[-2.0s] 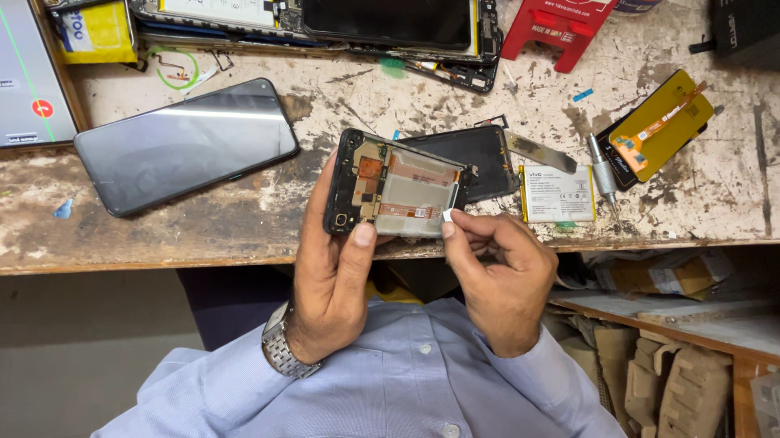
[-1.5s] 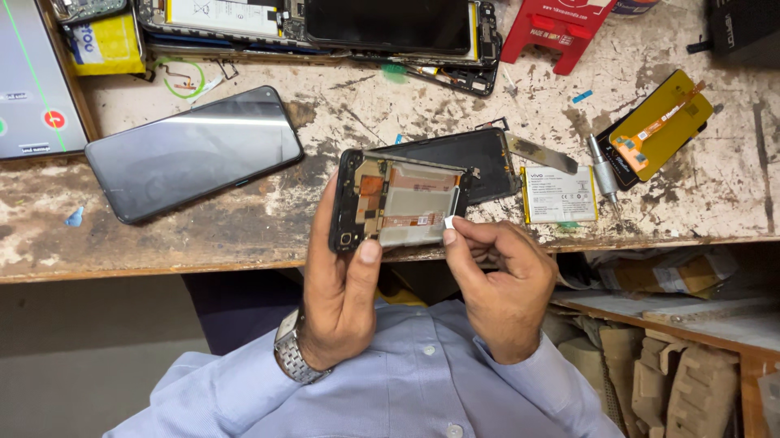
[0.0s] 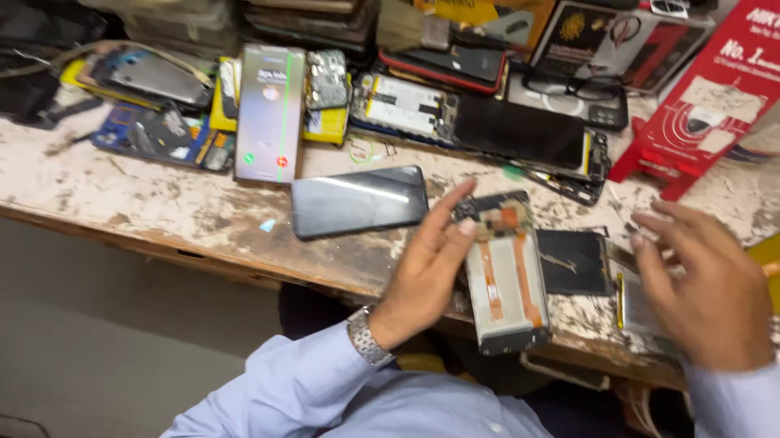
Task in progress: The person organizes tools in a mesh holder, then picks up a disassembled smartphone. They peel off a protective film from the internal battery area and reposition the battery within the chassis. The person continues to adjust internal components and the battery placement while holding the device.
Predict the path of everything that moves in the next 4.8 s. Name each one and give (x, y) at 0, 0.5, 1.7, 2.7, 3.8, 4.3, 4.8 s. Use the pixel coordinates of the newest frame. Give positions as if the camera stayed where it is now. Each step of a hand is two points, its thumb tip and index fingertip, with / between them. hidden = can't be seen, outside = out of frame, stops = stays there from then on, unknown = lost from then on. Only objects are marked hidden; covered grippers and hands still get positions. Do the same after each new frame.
disassembled smartphone chassis: (502, 274) (523, 290) (546, 303) (558, 312) (565, 303) (562, 304) (558, 313)
small strip of grey film: (631, 271) (668, 240) stops
left hand: (473, 228)/(477, 180) (524, 231)/(534, 195) (561, 243)/(572, 203) (566, 253)/(576, 212) (549, 292)/(564, 217) (551, 300)/(568, 220) (541, 301)/(567, 220)
right hand: (637, 246)/(640, 225) (538, 311)/(573, 274) (534, 318)/(554, 285) (546, 315)/(563, 294) (565, 307)/(575, 289) (561, 302)/(569, 293) (566, 307)/(571, 292)

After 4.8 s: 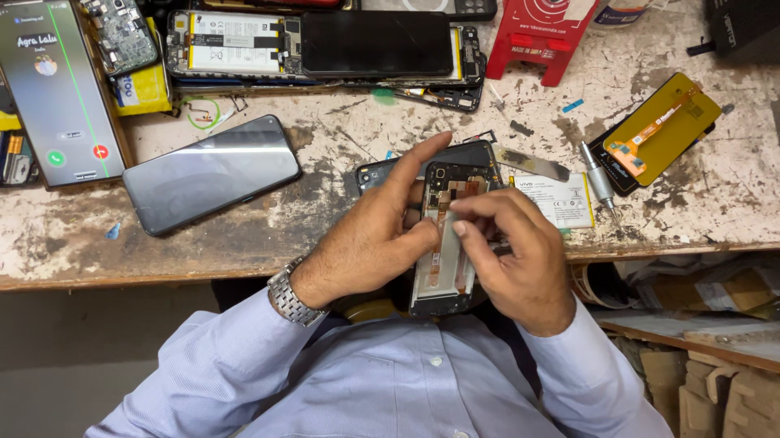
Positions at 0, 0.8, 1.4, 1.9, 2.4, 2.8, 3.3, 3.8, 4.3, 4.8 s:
disassembled smartphone chassis: (448, 237) (461, 222) (483, 190) (477, 199) (489, 198) (497, 196) (483, 204) (498, 195) stops
smartphone with green line on lit screen: (58, 94) (58, 94) (10, 51) outside outside outside outside outside outside outside
left hand: (428, 229)/(439, 132) (444, 221)/(445, 121) (113, 104)/outside (79, 123)/outside (2, 76)/(80, 17) (340, 103)/outside outside outside outside outside
right hand: (458, 227)/(459, 210) (474, 222)/(508, 183) (497, 205)/(514, 165) (494, 209)/(506, 164) (507, 208)/(516, 167) (512, 203)/(518, 165) (500, 210)/(506, 166) (518, 201)/(524, 155) (519, 207)/(525, 163) (520, 207)/(527, 161)

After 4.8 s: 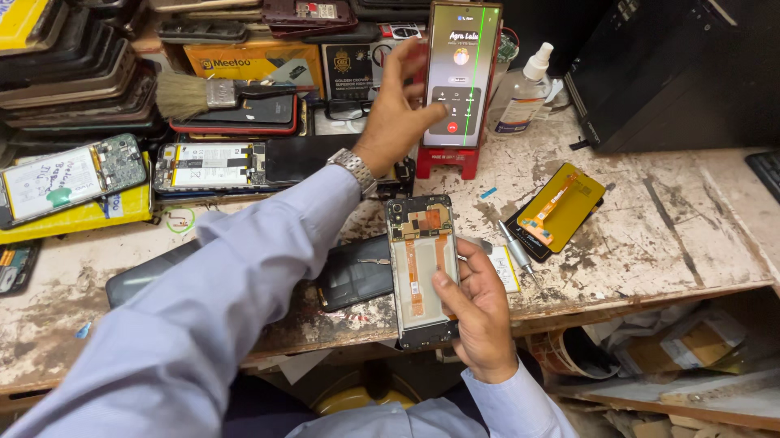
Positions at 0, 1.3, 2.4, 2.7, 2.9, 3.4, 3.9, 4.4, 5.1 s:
disassembled smartphone chassis: (424, 271) (376, 287) (378, 304) (380, 306) (378, 302) (387, 297) (388, 295) (384, 299) (378, 290)
smartphone with green line on lit screen: (459, 75) (395, 142) stops
left hand: (444, 105)/(416, 38) (363, 300)/(380, 272) (368, 306)/(386, 290) (366, 308)/(385, 290) (359, 302)/(367, 258) (365, 294)/(366, 275) (369, 295)/(365, 285) (366, 297)/(366, 280) (356, 310)/(363, 270)
right hand: (439, 276)/(442, 239) (380, 282)/(375, 266) (388, 294)/(383, 281) (393, 296)/(391, 281) (401, 283)/(415, 247) (404, 288)/(429, 230) (390, 288)/(410, 237) (388, 286)/(413, 248) (390, 287)/(391, 267)

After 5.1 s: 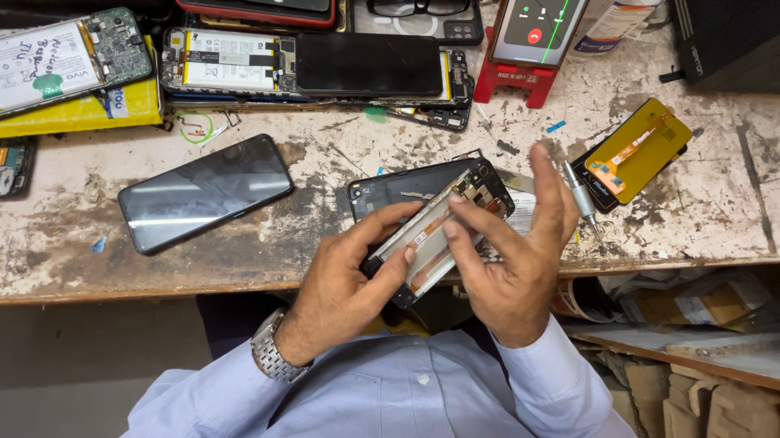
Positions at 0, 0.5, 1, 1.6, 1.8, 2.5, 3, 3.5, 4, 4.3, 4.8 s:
disassembled smartphone chassis: (436, 231) (425, 244) (418, 244) (398, 218) (401, 213) (399, 224) (395, 230) (400, 226) (403, 228) (404, 225) (407, 219)
left hand: (410, 252)/(418, 205) (404, 256)/(418, 210) (393, 244)/(401, 208) (371, 225)/(352, 173) (416, 248)/(392, 192) (406, 249)/(389, 187) (403, 254)/(381, 190) (410, 252)/(388, 188) (414, 259)/(391, 194) (414, 256)/(386, 187) (417, 253)/(371, 178)
right hand: (449, 227)/(456, 205) (453, 228)/(457, 225) (454, 237)/(462, 225) (428, 256)/(443, 233) (425, 261)/(439, 245) (431, 264)/(439, 245) (423, 268)/(428, 255) (430, 264)/(435, 253) (433, 267)/(438, 247) (436, 262)/(442, 248) (431, 259)/(440, 244)

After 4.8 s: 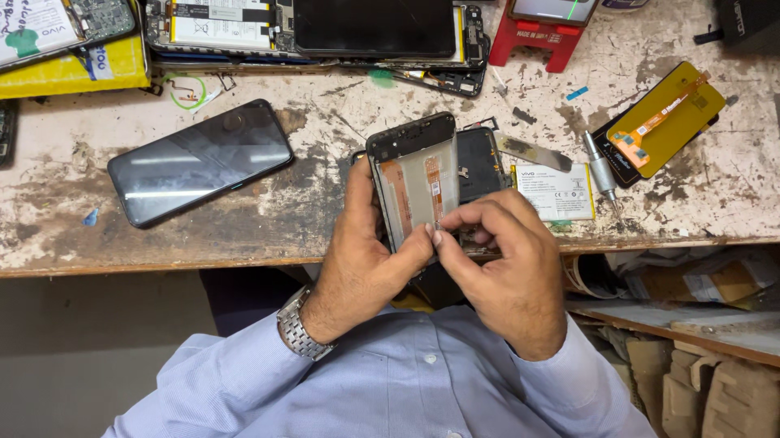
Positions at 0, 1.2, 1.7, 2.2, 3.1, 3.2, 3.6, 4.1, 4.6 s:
disassembled smartphone chassis: (417, 195) (403, 206) (408, 209) (405, 207) (412, 213) (411, 211) (407, 209) stops
small strip of grey film: (524, 116) (524, 116) (530, 115) (553, 93) (477, 148) (468, 155) (432, 181) (414, 184) (411, 184)
left hand: (427, 231)/(378, 149) (405, 233)/(372, 140) (409, 221)/(391, 155) (400, 210)/(384, 149) (408, 211)/(393, 150) (408, 210)/(395, 149) (406, 212)/(391, 148) (407, 210)/(390, 150) (408, 211)/(385, 147)
right hand: (441, 237)/(451, 222) (606, 140)/(602, 132) (543, 121)/(542, 108) (570, 103)/(574, 82) (511, 186)/(513, 173) (503, 188)/(505, 175) (455, 194)/(461, 182) (439, 195)/(443, 183) (438, 192)/(441, 183)

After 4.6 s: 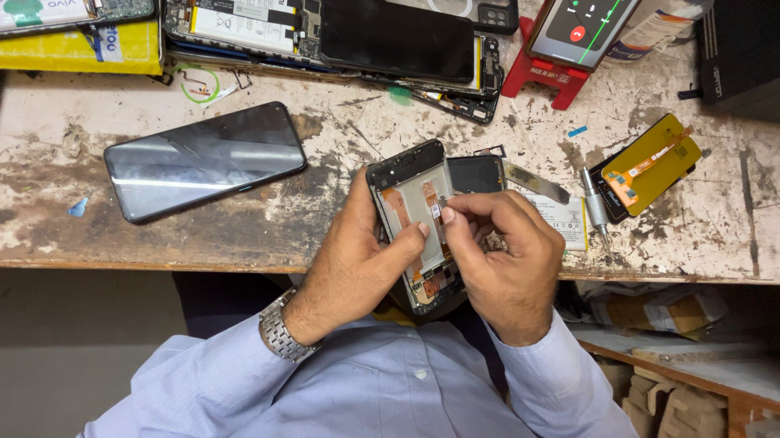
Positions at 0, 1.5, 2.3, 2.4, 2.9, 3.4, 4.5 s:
right hand: (452, 212)/(455, 203) (516, 194)/(514, 184) (438, 244)/(445, 223) (439, 249)/(445, 221) (439, 247)/(441, 220) (441, 261)/(442, 223) (447, 234)/(446, 206)

